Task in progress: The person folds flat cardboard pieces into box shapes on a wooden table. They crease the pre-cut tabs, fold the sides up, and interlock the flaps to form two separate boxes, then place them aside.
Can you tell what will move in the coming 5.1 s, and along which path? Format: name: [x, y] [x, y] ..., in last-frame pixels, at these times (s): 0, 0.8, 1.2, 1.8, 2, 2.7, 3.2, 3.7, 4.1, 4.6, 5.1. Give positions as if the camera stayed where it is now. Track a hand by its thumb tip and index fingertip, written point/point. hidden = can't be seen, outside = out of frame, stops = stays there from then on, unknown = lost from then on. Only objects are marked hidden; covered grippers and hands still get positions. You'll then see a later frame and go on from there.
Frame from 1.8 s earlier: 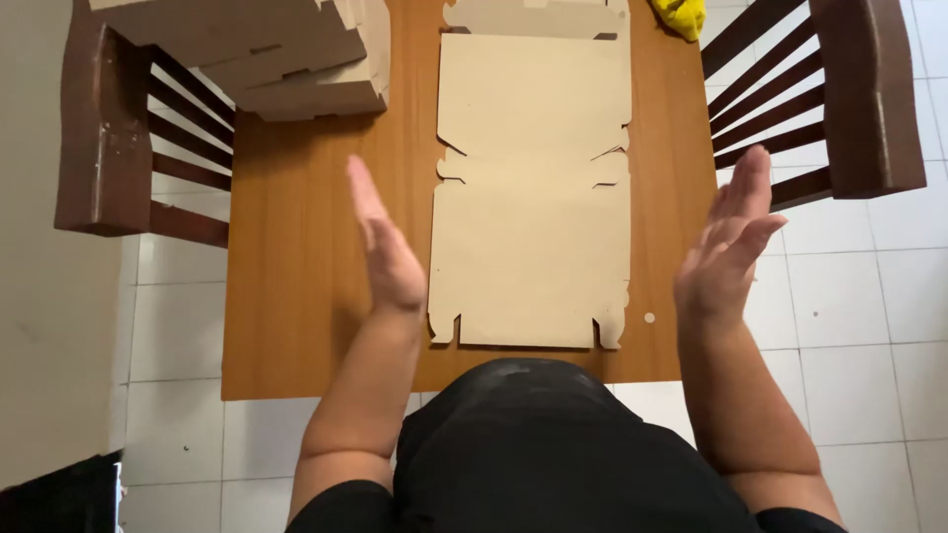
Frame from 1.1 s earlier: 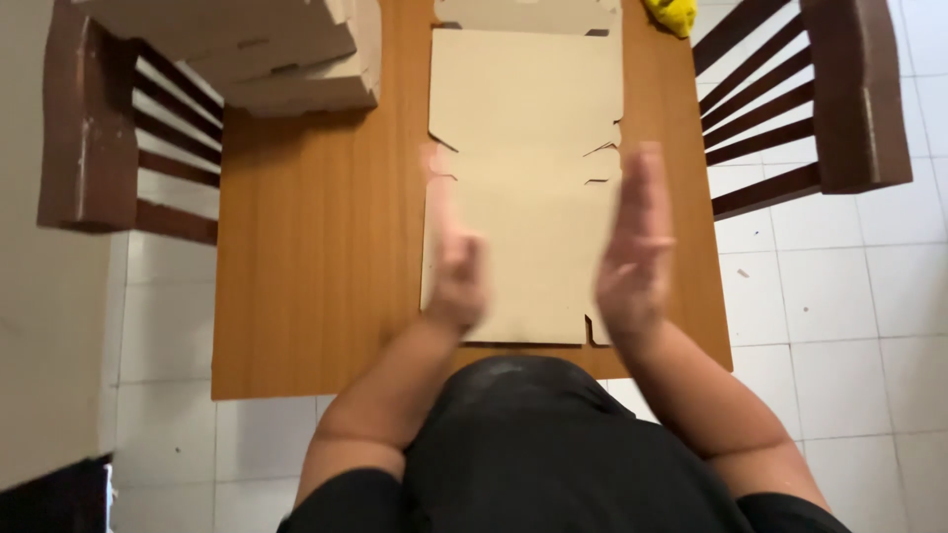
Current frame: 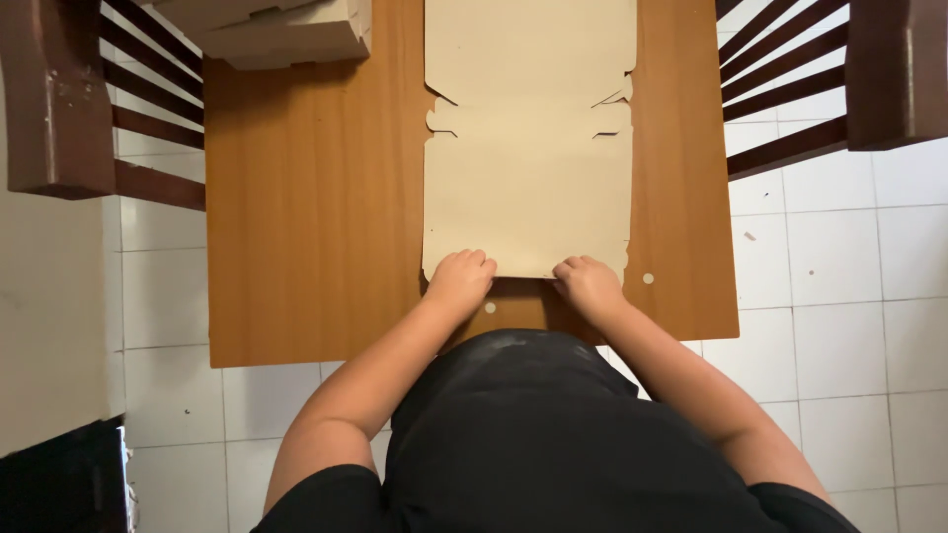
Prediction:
die-cut cardboard box blank: [529, 121] [536, 105] [526, 107] [523, 104] [522, 100] [531, 106] [535, 99] [529, 103] [531, 104] [583, 117] [543, 165]
left hand: [491, 275]/[487, 271] [518, 260]/[513, 219] [440, 278]/[422, 230] [451, 250]/[431, 229] [453, 248]/[455, 221] [524, 272]/[525, 232] [498, 253]/[496, 248] [496, 255]/[495, 251] [504, 248]/[503, 242] [397, 244]/[401, 235] [397, 207]/[408, 201]
right hand: [557, 285]/[560, 276] [526, 248]/[533, 215] [567, 252]/[582, 220] [553, 247]/[566, 241] [541, 246]/[542, 225] [533, 263]/[535, 256] [592, 278]/[590, 265] [582, 256]/[599, 234] [628, 239]/[645, 190] [609, 208]/[596, 207] [520, 260]/[501, 243]

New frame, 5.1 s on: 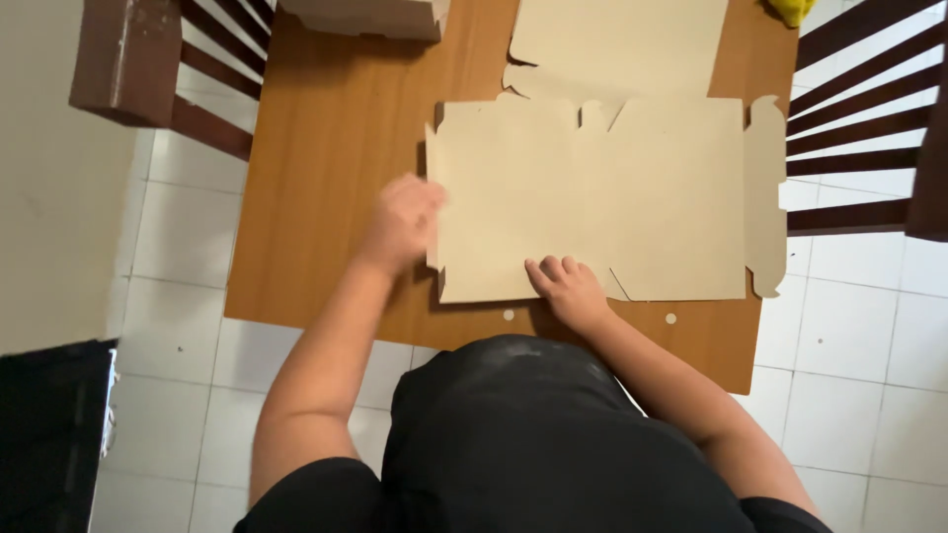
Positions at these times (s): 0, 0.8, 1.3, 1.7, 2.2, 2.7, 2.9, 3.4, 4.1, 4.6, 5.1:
die-cut cardboard box blank: [600, 200] [590, 192] [592, 194] [592, 190] [576, 188] [539, 198] [539, 193] [537, 190] [480, 172] [468, 169] [470, 165]
left hand: [436, 205]/[448, 201] [463, 248]/[436, 245] [509, 252]/[505, 214] [442, 234]/[432, 199] [511, 240]/[499, 233] [474, 272]/[471, 242] [506, 281]/[497, 257] [516, 270]/[512, 224] [490, 223]/[466, 226] [508, 278]/[506, 269] [537, 258]/[510, 234]
right hand: [542, 281]/[528, 260] [540, 263]/[547, 260] [510, 246]/[514, 223] [556, 239]/[565, 210] [563, 301]/[575, 240] [528, 286]/[533, 265] [520, 269]/[535, 268] [540, 268]/[573, 267] [587, 307]/[598, 273] [576, 291]/[573, 282] [548, 250]/[574, 247]

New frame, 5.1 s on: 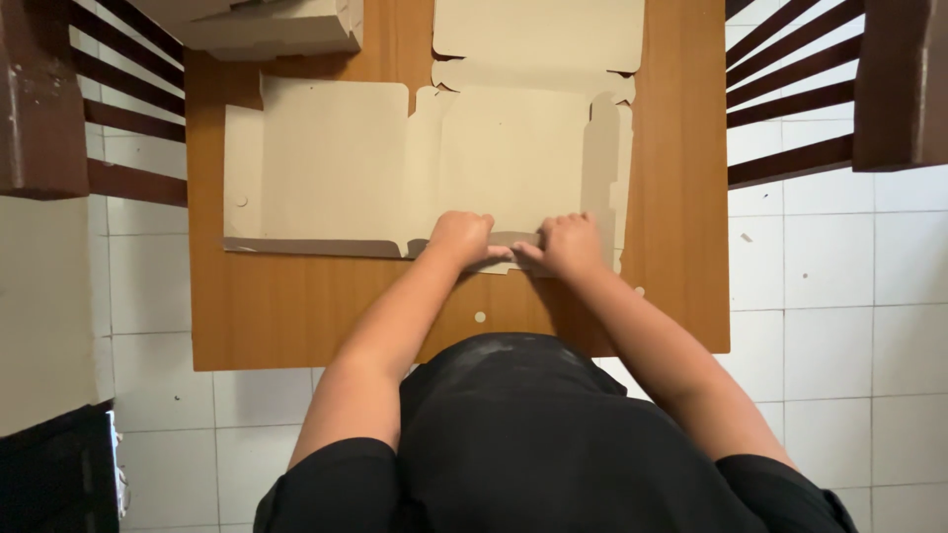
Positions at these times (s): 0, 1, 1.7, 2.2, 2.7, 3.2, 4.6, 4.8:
die-cut cardboard box blank: [425, 173] [417, 176] [415, 172] [434, 178] [599, 225] [753, 266] [569, 194] [570, 192]
left hand: [510, 254]/[480, 234] [528, 247]/[506, 239] [517, 235]/[491, 240] [524, 234]/[494, 246] [584, 298]/[539, 305] [575, 226]/[584, 234] [414, 271]/[397, 251] [412, 265]/[410, 254]
right hand: [519, 245]/[545, 237] [559, 316]/[582, 241] [567, 258]/[598, 229] [627, 248]/[659, 218] [721, 198]/[758, 162] unknown

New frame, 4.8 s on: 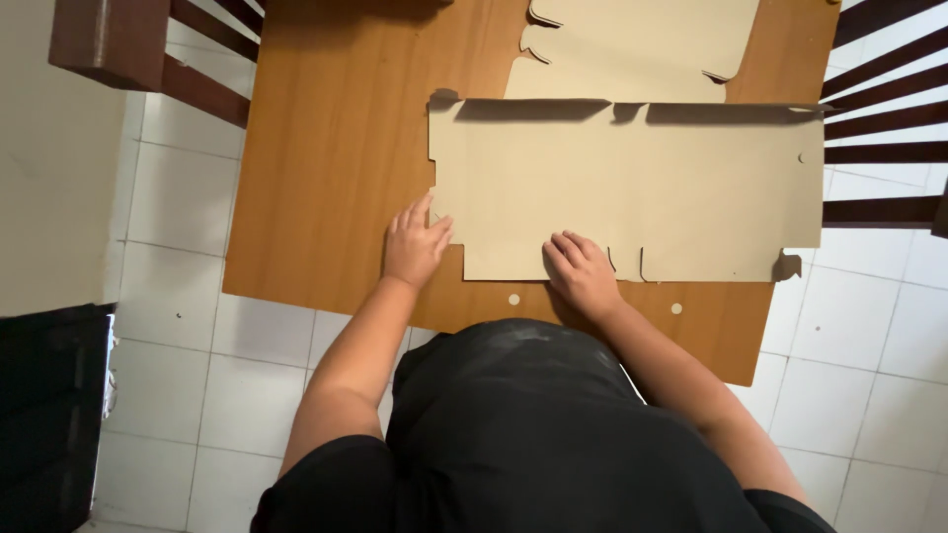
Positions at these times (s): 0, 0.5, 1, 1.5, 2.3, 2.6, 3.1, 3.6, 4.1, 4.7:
die-cut cardboard box blank: [625, 190] [610, 197] [610, 186] [600, 197] [569, 200] [561, 205] [560, 200] [542, 187] [513, 166] [509, 153]
left hand: [449, 232]/[449, 221] [430, 236]/[443, 220] [504, 240]/[487, 239] [515, 233]/[514, 194] [521, 220]/[490, 222] [508, 228]/[484, 229] [547, 267]/[526, 243] [530, 241]/[495, 227] [536, 287]/[546, 254] [582, 241]/[585, 211]
right hand: [548, 270]/[543, 242] [555, 278]/[553, 243] [556, 242]/[568, 240] [548, 228]/[568, 219] [564, 284]/[565, 255] [536, 269]/[562, 249] [540, 262]/[569, 229] [590, 341]/[616, 271] [612, 303]/[619, 283] [591, 243]/[613, 245]

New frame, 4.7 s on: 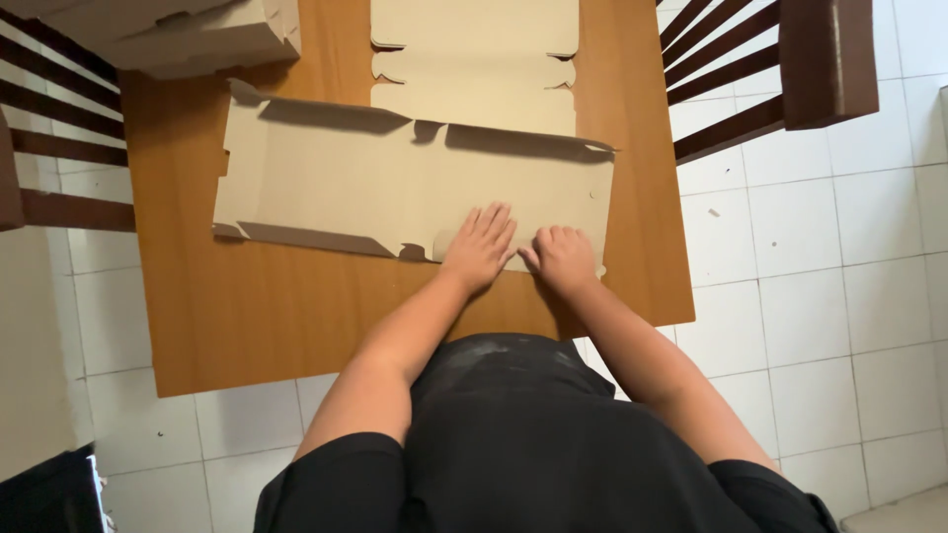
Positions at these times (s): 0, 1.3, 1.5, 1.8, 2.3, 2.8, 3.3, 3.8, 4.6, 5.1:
die-cut cardboard box blank: [419, 190] [465, 202] [466, 201] [463, 193] [467, 188] [513, 203] [545, 210] [579, 216] [471, 194] [464, 205]
left hand: [513, 251]/[509, 221] [453, 259]/[447, 260] [461, 273]/[452, 275] [435, 239]/[440, 254] [454, 231]/[451, 241] [487, 245]/[468, 255] [502, 260]/[489, 245] [484, 263]/[487, 234] [474, 241]/[456, 209] [448, 273]/[433, 287]
right hand: [524, 250]/[545, 245] [555, 280]/[561, 259] [518, 268]/[520, 263] [534, 253]/[534, 255] [521, 258]/[523, 261] [525, 274]/[524, 285] [530, 279]/[528, 282] [523, 285]/[525, 280] [554, 347]/[554, 323] [517, 281]/[527, 277]

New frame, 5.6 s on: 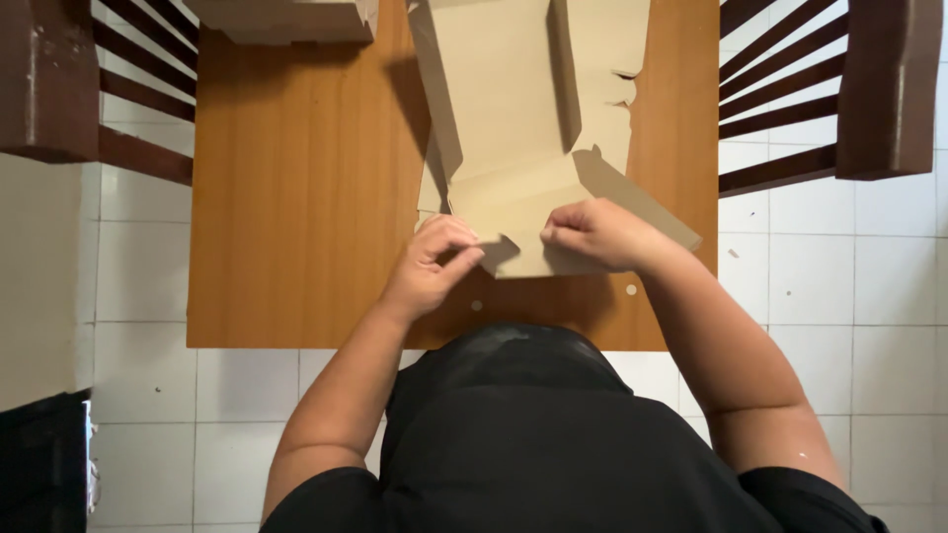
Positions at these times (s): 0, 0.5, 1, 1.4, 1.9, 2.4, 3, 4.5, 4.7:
die-cut cardboard box blank: [514, 178] [523, 163] [515, 186] [513, 185] [528, 202] [525, 208] [513, 199] [561, 201] [550, 219]
left hand: [484, 251]/[474, 251] [517, 252]/[498, 254] [517, 284]/[502, 278] [511, 277]/[505, 275] [535, 273]/[527, 252] [526, 266]/[517, 265] [523, 277]/[507, 286] [414, 199]/[413, 222] [453, 246]/[455, 264]
right hand: [554, 237]/[558, 250] [556, 257]/[564, 274] [542, 279]/[548, 278] [549, 266]/[551, 255] [570, 270]/[567, 259] [583, 283]/[584, 277] [564, 280]/[582, 283] [615, 239]/[636, 198] [601, 236]/[618, 199]

